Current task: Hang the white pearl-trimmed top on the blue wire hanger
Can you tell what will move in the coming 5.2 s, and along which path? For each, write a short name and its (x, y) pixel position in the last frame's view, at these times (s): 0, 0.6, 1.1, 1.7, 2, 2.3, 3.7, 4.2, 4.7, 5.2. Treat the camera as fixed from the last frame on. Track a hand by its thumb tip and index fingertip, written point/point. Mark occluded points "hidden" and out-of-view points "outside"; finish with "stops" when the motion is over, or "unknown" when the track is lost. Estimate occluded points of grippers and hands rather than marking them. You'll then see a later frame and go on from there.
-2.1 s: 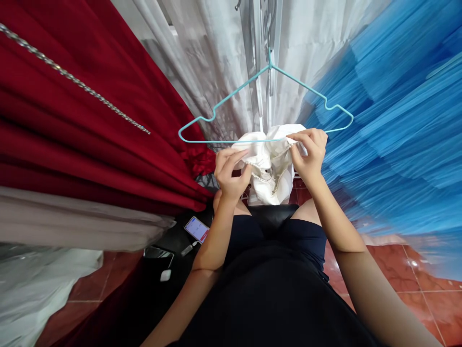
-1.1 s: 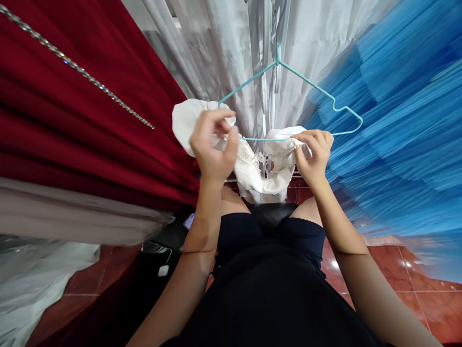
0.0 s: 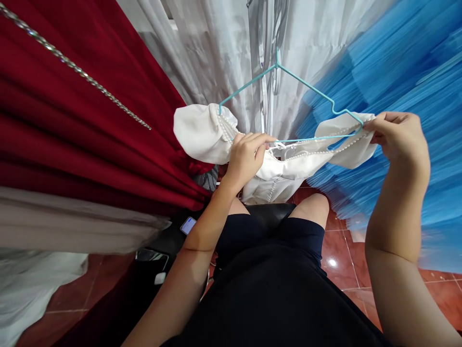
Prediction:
white pearl-trimmed top: (276, 166) (276, 170) (276, 167) (275, 170) (273, 175) (267, 172) (277, 173) (273, 173) (277, 175) (280, 174)
left hand: (261, 144)/(276, 144) (265, 143)/(279, 143) (266, 141)/(277, 141) (267, 139)/(275, 142) (268, 139)/(271, 134) (242, 138)/(231, 127) (258, 144)/(260, 143) (256, 145)/(260, 144) (253, 142)/(258, 140) (253, 141)/(258, 142)
right hand: (362, 129)/(369, 128) (334, 106)/(346, 106) unknown

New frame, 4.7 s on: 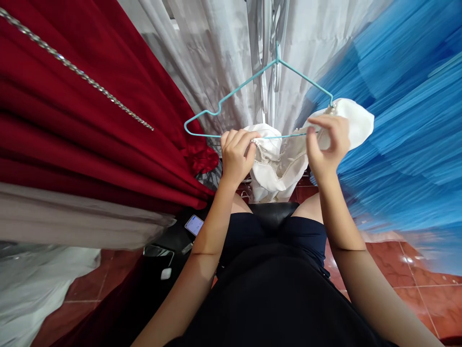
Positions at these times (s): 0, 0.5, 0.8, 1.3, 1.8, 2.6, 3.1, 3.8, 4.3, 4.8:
white pearl-trimmed top: (278, 173) (282, 173) (285, 171) (284, 177) (270, 169) (247, 174) (260, 174) (270, 177) (284, 167) (275, 174)
left hand: (254, 141)/(260, 139) (254, 140)/(259, 140) (255, 141)/(262, 142) (255, 142)/(263, 142) (254, 143)/(262, 141) (169, 102)/(156, 100) (248, 121)/(248, 102) (263, 140)/(276, 140) (262, 142)/(275, 144) (261, 143)/(273, 143)
right hand: (310, 128)/(305, 121) (346, 103)/(341, 97) (380, 104)/(375, 96) (336, 148)/(338, 145) (286, 131)/(281, 130) (288, 131)/(285, 132) (290, 133)/(286, 133) (298, 142)/(299, 142) (378, 121)/(388, 122) (335, 96)/(338, 85)

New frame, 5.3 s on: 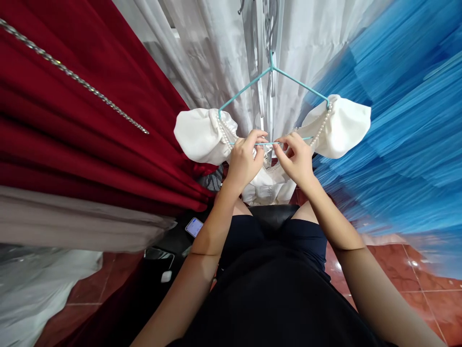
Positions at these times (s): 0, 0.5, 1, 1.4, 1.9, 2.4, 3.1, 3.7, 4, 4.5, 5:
white pearl-trimmed top: (270, 177) (267, 175) (264, 174) (264, 176) (260, 167) (262, 177) (275, 177) (279, 176) (283, 174) (273, 177) (259, 178)
left hand: (257, 148)/(268, 138) (245, 139)/(249, 134) (215, 130)/(213, 110) (217, 126)/(213, 114) (174, 111)/(181, 113) (223, 164)/(218, 158) (245, 149)/(253, 144) (241, 149)/(249, 147) (244, 149)/(252, 147) (245, 150)/(253, 147) (213, 162)/(208, 153)
right hand: (274, 144)/(274, 146) (274, 143)/(274, 146) (276, 143)/(275, 147) (275, 143)/(273, 147) (278, 142)/(275, 145) (272, 141)/(271, 146) (315, 129)/(323, 110) (360, 108)/(351, 99) (362, 140)/(364, 130) (304, 134)/(293, 128) (281, 135)/(279, 138)

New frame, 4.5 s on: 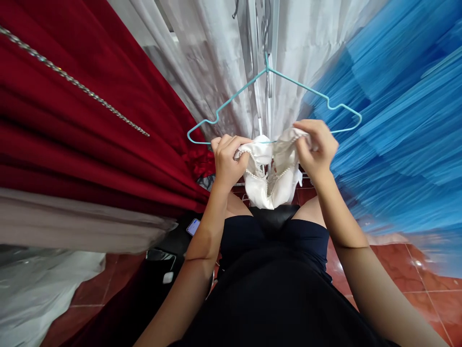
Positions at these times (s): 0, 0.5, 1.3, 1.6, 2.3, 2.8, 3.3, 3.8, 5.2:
white pearl-trimmed top: (271, 177) (258, 178) (249, 180) (258, 182) (261, 182) (276, 169) (270, 174) (265, 176) (265, 178)
left hand: (244, 151)/(252, 148) (212, 164)/(208, 155) (201, 108)/(185, 91) (254, 139)/(261, 140) (255, 144)/(262, 146) (254, 146)/(263, 148) (254, 145)/(262, 147) (248, 143)/(258, 136) (226, 160)/(231, 162)
right hand: (301, 135)/(291, 128) (280, 136)/(278, 139) (279, 139)/(277, 142) (281, 137)/(278, 140) (297, 146)/(297, 144) (371, 111)/(381, 115) (333, 111)/(336, 102) (273, 139)/(275, 146) (270, 138)/(272, 146)

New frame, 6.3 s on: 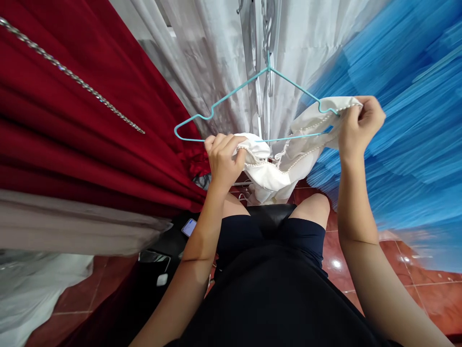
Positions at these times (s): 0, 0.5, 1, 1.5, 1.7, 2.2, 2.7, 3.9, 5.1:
white pearl-trimmed top: (276, 173) (281, 181) (265, 174) (245, 178) (241, 174) (255, 179) (258, 181) (269, 165) (270, 174)
right hand: (355, 100)/(343, 107) (339, 153)/(337, 143) (287, 145)/(280, 145) (285, 141)/(279, 142) (286, 141)/(280, 142) (287, 141)/(281, 141) (289, 143)/(282, 142) (348, 130)/(357, 127) (340, 111)/(351, 111)

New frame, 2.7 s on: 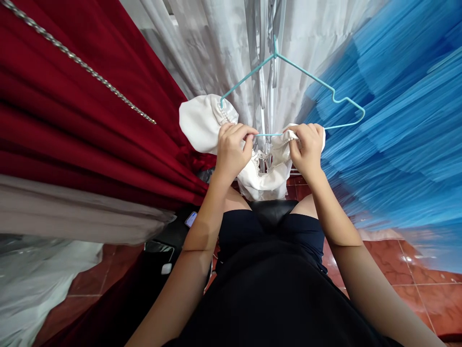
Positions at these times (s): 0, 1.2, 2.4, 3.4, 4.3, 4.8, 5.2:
white pearl-trimmed top: (260, 175) (272, 159) (273, 169) (264, 168) (258, 158) (269, 168) (271, 167)
left hand: (250, 135)/(258, 138) (245, 134)/(254, 137) (247, 138)/(257, 140) (232, 127)/(234, 120) (150, 106)/(148, 92) (242, 150)/(243, 150) (242, 137)/(248, 136)
right hand: (293, 137)/(285, 136) (355, 124)/(365, 120) (348, 103)/(359, 103) (275, 131)/(278, 137) (280, 136)/(279, 138) stops

